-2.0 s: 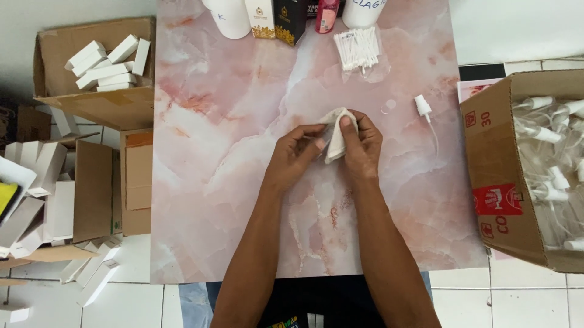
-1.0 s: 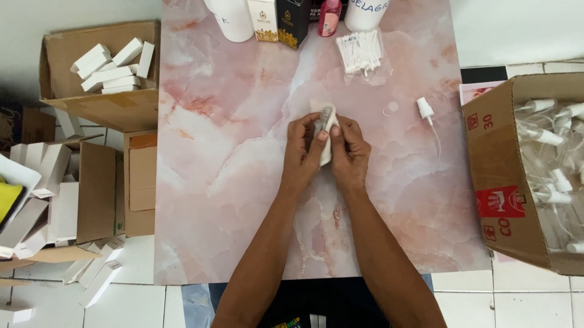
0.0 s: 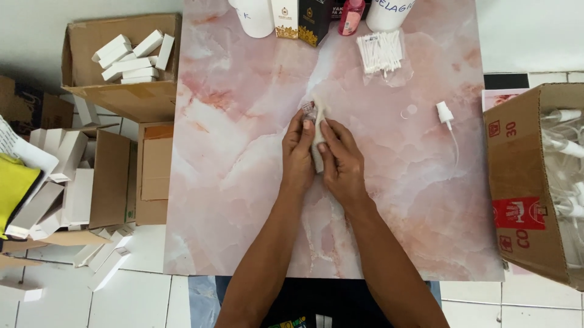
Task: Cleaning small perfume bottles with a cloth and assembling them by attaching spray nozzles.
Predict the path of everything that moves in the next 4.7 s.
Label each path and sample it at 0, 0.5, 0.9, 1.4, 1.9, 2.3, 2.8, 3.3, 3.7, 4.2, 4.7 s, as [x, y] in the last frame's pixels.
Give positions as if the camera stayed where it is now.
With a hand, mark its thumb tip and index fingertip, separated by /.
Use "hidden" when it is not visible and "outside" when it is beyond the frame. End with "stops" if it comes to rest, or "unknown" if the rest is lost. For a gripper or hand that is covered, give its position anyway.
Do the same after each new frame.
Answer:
small clear perfume bottle: [309, 120] [316, 123] [316, 135] [339, 138] [338, 131] [326, 118] [339, 131] [342, 131] [324, 121] [334, 128] [319, 130]
white wiping cloth: [318, 135] [327, 141] [334, 139] [359, 115] [359, 106] [330, 125] [347, 138] [354, 126] [335, 123] [347, 131] [352, 134]
left hand: [308, 121]/[309, 107] [311, 125]/[313, 108] [326, 133]/[314, 115] [349, 143]/[347, 126] [327, 124]/[334, 118] [316, 121]/[324, 103] [338, 139]/[341, 119] [332, 137]/[341, 121] [314, 121]/[321, 105] [337, 138]/[334, 113] [326, 139]/[311, 106]
right hand: [322, 143]/[323, 120] [309, 148]/[322, 114] [354, 125]/[336, 151] [379, 125]/[361, 122] [345, 134]/[368, 108] [325, 139]/[331, 127] [364, 125]/[356, 114] [366, 122]/[361, 115] [333, 134]/[331, 111] [355, 125]/[356, 111] [354, 124]/[367, 114]

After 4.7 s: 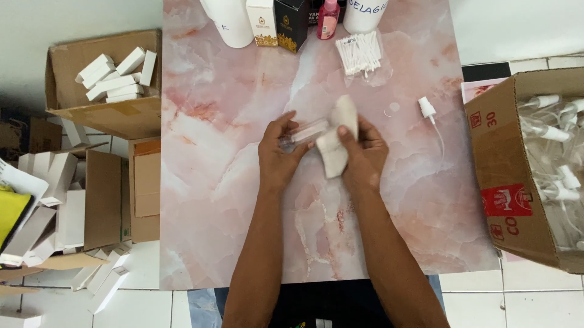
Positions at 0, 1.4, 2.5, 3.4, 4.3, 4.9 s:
small clear perfume bottle: [305, 135] [277, 142] [312, 130] [312, 123] [313, 130] [293, 120]
white wiping cloth: [338, 137] [313, 137] [327, 138] [336, 116] [329, 117] [338, 100]
left hand: [313, 143]/[295, 112] [296, 129]/[284, 117] [309, 133]/[304, 116] [311, 135]/[301, 114] [307, 126]/[312, 114] [299, 126]/[292, 110]
right hand: [339, 127]/[350, 116] [334, 132]/[339, 112] [319, 136]/[325, 133] [336, 115]/[337, 110] [328, 119]/[328, 110] [338, 112]/[339, 98]

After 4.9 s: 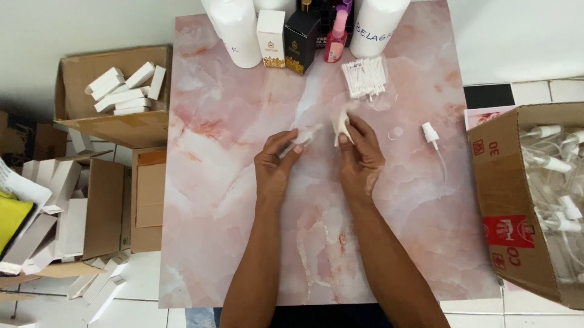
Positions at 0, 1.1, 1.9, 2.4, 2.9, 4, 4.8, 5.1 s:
small clear perfume bottle: [297, 142] [306, 155] [301, 146] [310, 156] [286, 150] [302, 131] [312, 147] [317, 152]
white wiping cloth: [342, 125] [324, 144] [307, 150] [330, 146] [300, 154] [308, 143] [333, 137] [332, 142]
left hand: [303, 148]/[297, 132] [298, 140]/[307, 125] [297, 139]/[296, 128] [310, 145]/[310, 140] [283, 140]/[279, 118] [296, 144]/[297, 124] [328, 155]/[316, 135] [326, 157]/[325, 139]
right hand: [342, 136]/[343, 123] [318, 144]/[320, 134] [301, 157]/[301, 148] [318, 146]/[321, 145] [299, 166]/[295, 150] [311, 151]/[311, 128] [346, 135]/[337, 126] [343, 134]/[339, 127]

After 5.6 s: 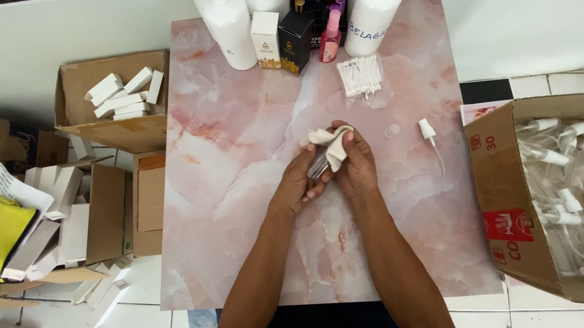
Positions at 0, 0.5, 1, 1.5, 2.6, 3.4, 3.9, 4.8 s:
small clear perfume bottle: [320, 165] [320, 143] [313, 138] [295, 142] [300, 160] [300, 150] [295, 151] [296, 149]
white wiping cloth: [332, 144] [322, 134] [317, 144] [320, 142] [310, 131] [345, 133] [304, 155] [299, 172]
left hand: [314, 138]/[326, 154] [313, 141]/[319, 142] [322, 148]/[306, 132] [309, 149]/[286, 128] [290, 137]/[300, 122] [297, 142]/[299, 124] [290, 138]/[296, 126] [289, 139]/[295, 124]
right hand: [347, 131]/[334, 123] [332, 136]/[318, 139] [325, 144]/[316, 137] [322, 140]/[323, 128] [313, 147]/[313, 130] [358, 126]/[353, 126] [304, 154]/[306, 138] [293, 170]/[290, 159]

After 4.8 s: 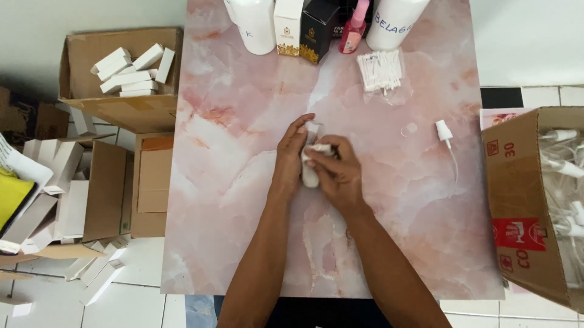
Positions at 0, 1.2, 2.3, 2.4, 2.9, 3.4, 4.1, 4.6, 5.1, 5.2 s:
small clear perfume bottle: [310, 140] [315, 140] [309, 142] [308, 140] [309, 143] [321, 138] [322, 132] [327, 138] [333, 135] [327, 131]
white wiping cloth: [312, 164] [323, 153] [313, 161] [314, 159] [313, 161] [350, 136] [379, 127] [337, 140] [341, 137] [331, 137]
left hand: [304, 129]/[312, 115] [314, 133]/[320, 115] [302, 129]/[309, 115] [300, 127]/[314, 111] [299, 126]/[315, 115] [312, 129]/[306, 115] [307, 140]/[301, 131] [344, 145]/[330, 119] [334, 139]/[337, 117] [321, 139]/[325, 121]
right hand: [306, 162]/[304, 150] [319, 150]/[321, 138] [308, 160]/[310, 149] [307, 158]/[310, 147] [307, 159]/[309, 149] [363, 124]/[358, 121] [402, 122]/[397, 119] [347, 131]/[341, 117] [347, 132]/[345, 122] [333, 138]/[338, 124]

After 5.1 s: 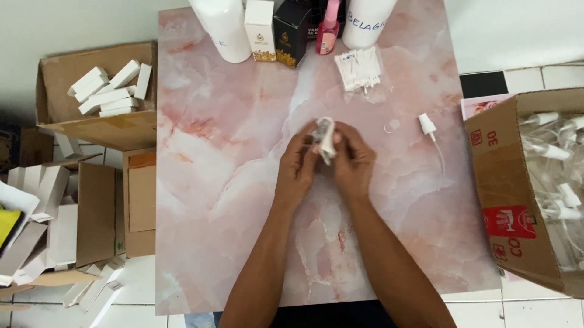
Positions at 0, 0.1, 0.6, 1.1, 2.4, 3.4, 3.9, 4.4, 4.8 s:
small clear perfume bottle: [318, 138] [312, 135] [307, 138] [303, 138] [303, 137] [325, 163] [310, 149] [311, 159] [308, 138]
white wiping cloth: [327, 140] [316, 141] [315, 146] [309, 152] [309, 150] [334, 155] [320, 149] [328, 148] [314, 147]
left hand: [319, 143]/[320, 120] [306, 143]/[309, 125] [301, 138]/[300, 125] [288, 133]/[299, 126] [285, 133]/[297, 128] [320, 145]/[320, 168] [292, 134]/[309, 144] [304, 129]/[313, 156] [294, 133]/[314, 132]
right hand: [333, 135]/[330, 124] [318, 142]/[322, 127] [320, 146]/[324, 138] [313, 150]/[315, 143] [313, 147]/[316, 139] [343, 128]/[329, 150] [330, 136]/[322, 124] [334, 136]/[324, 128] [313, 148]/[319, 129]

